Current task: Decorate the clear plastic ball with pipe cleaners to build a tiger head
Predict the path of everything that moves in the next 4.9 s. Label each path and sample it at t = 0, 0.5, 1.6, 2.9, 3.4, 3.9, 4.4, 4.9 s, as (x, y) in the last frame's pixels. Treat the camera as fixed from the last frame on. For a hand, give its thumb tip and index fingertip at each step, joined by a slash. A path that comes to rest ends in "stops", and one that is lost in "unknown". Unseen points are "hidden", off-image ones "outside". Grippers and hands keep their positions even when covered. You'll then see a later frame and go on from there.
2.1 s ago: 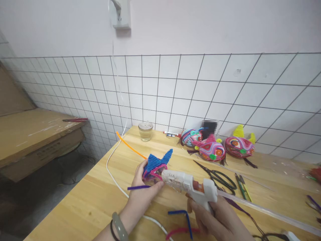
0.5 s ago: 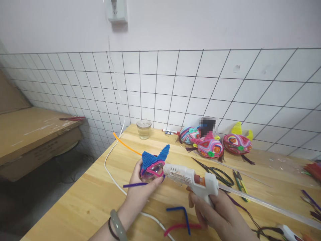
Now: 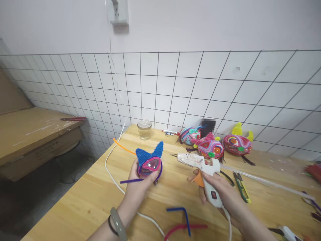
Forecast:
clear ball tiger head with blue ears: (150, 165) (150, 165) (170, 185) (175, 191) stops
white hot glue gun: (203, 165) hidden (200, 174) stops
short blue pipe cleaner: (184, 210) (184, 210) (192, 196) (189, 195) (192, 198) (192, 199) (192, 199) (185, 193)
left hand: (157, 170)/(148, 158) (159, 171)/(148, 159) (177, 198)/(166, 170) (173, 194)/(172, 176) (172, 192)/(172, 176) (173, 192)/(173, 178) (174, 192)/(172, 178) (170, 189)/(170, 175)

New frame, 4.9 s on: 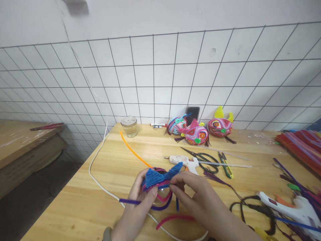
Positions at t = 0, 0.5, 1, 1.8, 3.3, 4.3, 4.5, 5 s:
clear ball tiger head with blue ears: (159, 187) (158, 187) (158, 187) (160, 186) (160, 187) (159, 185) (159, 185) (153, 180)
short blue pipe cleaner: (171, 187) (171, 187) (171, 188) (171, 186) (170, 186) (170, 184) (170, 185) (162, 176)
left hand: (156, 185)/(156, 171) (154, 188)/(153, 171) (153, 188)/(152, 171) (154, 188)/(154, 170) (153, 188)/(157, 174) (156, 181)/(154, 167) (156, 180)/(154, 166) (146, 173)/(150, 164)
right hand: (173, 187)/(170, 192) (171, 185)/(170, 192) (169, 186)/(174, 191) (167, 186)/(174, 189) (167, 187)/(175, 188) (167, 183)/(171, 187) (167, 182)/(171, 187) (168, 178)/(174, 185)

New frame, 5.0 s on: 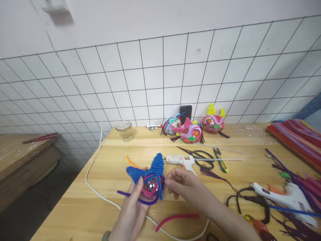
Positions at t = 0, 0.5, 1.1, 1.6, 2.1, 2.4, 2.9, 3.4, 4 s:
clear ball tiger head with blue ears: (149, 183) (151, 185) (154, 189) (156, 185) (165, 181) (164, 188) (154, 194) (153, 192) (146, 187)
short blue pipe cleaner: (159, 177) (161, 182) (162, 187) (163, 182) (171, 176) (169, 183) (166, 187) (164, 189) (153, 185)
left hand: (141, 176)/(146, 166) (147, 179)/(147, 166) (151, 186)/(149, 173) (147, 189)/(150, 172) (166, 216)/(162, 175) (160, 209)/(160, 174) (157, 190)/(156, 176) (155, 191)/(153, 174) (145, 186)/(143, 170)
right hand: (163, 180)/(169, 186) (165, 183)/(156, 185) (160, 185)/(165, 190) (163, 181)/(168, 185) (173, 177)/(178, 176) (168, 185)/(174, 183) (166, 179)/(165, 190) (168, 197)/(167, 201) (173, 179)/(174, 193)

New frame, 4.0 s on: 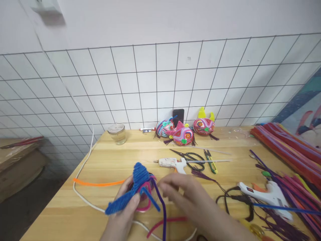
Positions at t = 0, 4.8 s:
clear ball tiger head with blue ears: (137, 191) (115, 188)
short blue pipe cleaner: (145, 189) (129, 188)
left hand: (136, 190)/(135, 174) (118, 193)/(113, 171)

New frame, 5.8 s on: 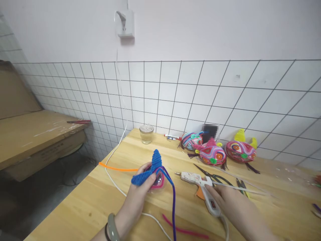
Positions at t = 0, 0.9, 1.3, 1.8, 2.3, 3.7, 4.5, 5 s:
clear ball tiger head with blue ears: (153, 175) (165, 189) (165, 191) (167, 192) (167, 193) (167, 192) (166, 191) (167, 193)
short blue pipe cleaner: (162, 171) (179, 192) stops
left hand: (154, 173)/(152, 163) (169, 192)/(165, 175) (168, 192)/(166, 175) (169, 196)/(167, 176) (170, 196)/(168, 176) (170, 195)/(167, 177) (170, 193)/(167, 177) (168, 191)/(166, 178)
right hand: (203, 184)/(210, 201) (186, 202)/(178, 193) (187, 204)/(177, 200) (186, 207)/(176, 195) (186, 203)/(176, 197) (185, 202)/(176, 196) (183, 199)/(175, 196) (183, 202)/(174, 202)

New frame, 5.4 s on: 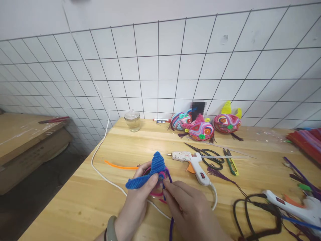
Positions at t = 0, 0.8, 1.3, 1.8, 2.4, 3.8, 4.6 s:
short blue pipe cleaner: (162, 177) (162, 184) (162, 181) (165, 181) (166, 182) (166, 179) (166, 174)
left hand: (155, 174)/(154, 164) (158, 175)/(155, 167) (150, 169)/(156, 165) (157, 179)/(155, 157) (158, 178)/(154, 158) (158, 176)/(157, 163) (156, 176)/(153, 161)
right hand: (168, 189)/(159, 185) (163, 192)/(157, 182) (163, 193)/(159, 183) (165, 191)/(163, 181) (163, 189)/(162, 181) (164, 185)/(166, 181) (167, 186)/(164, 180)

